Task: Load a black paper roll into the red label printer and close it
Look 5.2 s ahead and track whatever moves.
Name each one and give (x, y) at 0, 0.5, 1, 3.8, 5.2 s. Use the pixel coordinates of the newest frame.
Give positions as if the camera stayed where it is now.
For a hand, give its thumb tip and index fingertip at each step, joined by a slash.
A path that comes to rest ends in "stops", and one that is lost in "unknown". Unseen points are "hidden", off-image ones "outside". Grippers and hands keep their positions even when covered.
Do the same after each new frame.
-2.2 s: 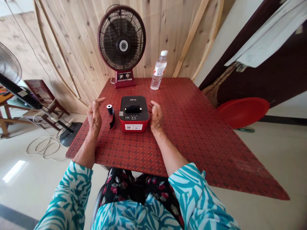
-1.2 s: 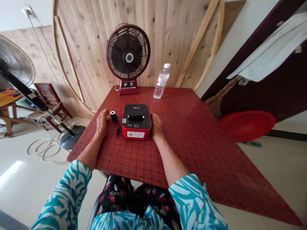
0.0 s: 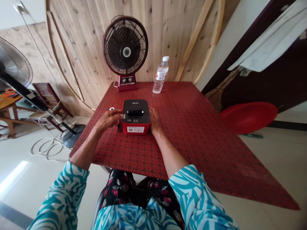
black paper roll with white core: (113, 111) (113, 111) (113, 111) (113, 111) (138, 110)
left hand: (124, 116)/(124, 113) (125, 115)/(125, 111) (126, 117)/(126, 112) (118, 108)/(116, 104) (135, 111)/(141, 111)

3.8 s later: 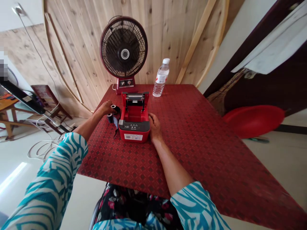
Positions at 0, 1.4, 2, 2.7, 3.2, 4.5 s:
black paper roll with white core: (111, 118) (135, 117) (135, 115) (135, 122) hidden hidden
left hand: (116, 113)/(113, 109) (132, 118)/(139, 118) (130, 116)/(136, 115) (126, 119)/(132, 122) (130, 133)/(133, 124) (111, 112)/(116, 112)
right hand: (149, 117)/(145, 114) (147, 116)/(143, 113) (147, 115)/(143, 113) (148, 116)/(144, 113) (153, 92)/(149, 90) (155, 115)/(149, 111)

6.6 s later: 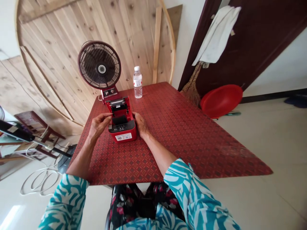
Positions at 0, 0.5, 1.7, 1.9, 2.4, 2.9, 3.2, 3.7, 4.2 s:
black paper roll with white core: (120, 119) (122, 120) (105, 126) (103, 127) stops
black paper roll with white core: (103, 119) (103, 119) (103, 119) (103, 119) (101, 117) (118, 117) (121, 122) (122, 122) hidden
left hand: (112, 118)/(112, 114) (123, 121)/(126, 123) unknown
right hand: (136, 114)/(130, 113) (136, 114)/(130, 113) (136, 114)/(131, 114) (136, 114)/(131, 114) (136, 114)/(131, 114) (135, 114)/(131, 114) (134, 114)/(130, 114) (135, 115)/(131, 114) (136, 101)/(133, 101)

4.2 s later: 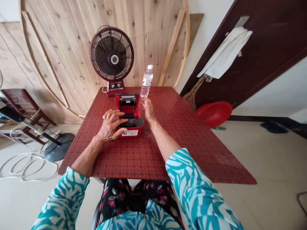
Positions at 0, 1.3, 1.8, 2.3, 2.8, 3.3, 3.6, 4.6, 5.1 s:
left hand: (127, 130)/(127, 121) (126, 131)/(120, 113) (123, 127)/(118, 113) (116, 118)/(118, 113) (117, 117)/(115, 111) (119, 120)/(119, 112) (118, 121)/(118, 111) (106, 118)/(103, 110) (126, 116)/(129, 116)
right hand: (146, 99)/(141, 98) (147, 112)/(139, 110) (144, 113)/(139, 110) stops

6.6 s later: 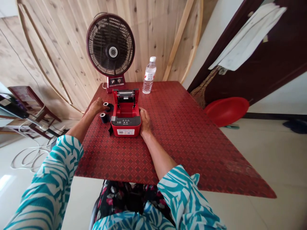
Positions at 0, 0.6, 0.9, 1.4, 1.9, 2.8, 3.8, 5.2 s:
black paper roll with white core: (104, 118) (103, 118) (102, 106) (123, 114) (126, 116) hidden hidden (127, 110)
left hand: (110, 107)/(106, 103) (107, 123)/(104, 117) (104, 110)/(106, 103) (124, 115)/(128, 116) (119, 111)/(124, 119) (120, 122)/(119, 109) (112, 115)/(111, 118) (115, 120)/(110, 122)
right hand: (142, 110)/(137, 108) (142, 110)/(137, 108) (141, 110)/(137, 108) (139, 110)/(136, 107) (140, 110)/(137, 108) (144, 103)/(135, 108) (143, 110)/(139, 107) (142, 110)/(136, 108)

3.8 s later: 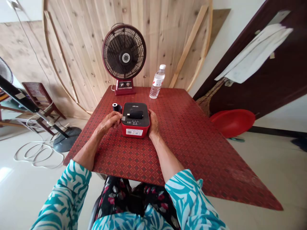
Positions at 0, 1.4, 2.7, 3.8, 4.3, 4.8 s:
black paper roll with white core: hidden (135, 111) hidden (113, 114) stops
black paper roll with white core: (116, 107) (116, 107) (116, 107) (116, 107) (116, 107) (109, 100)

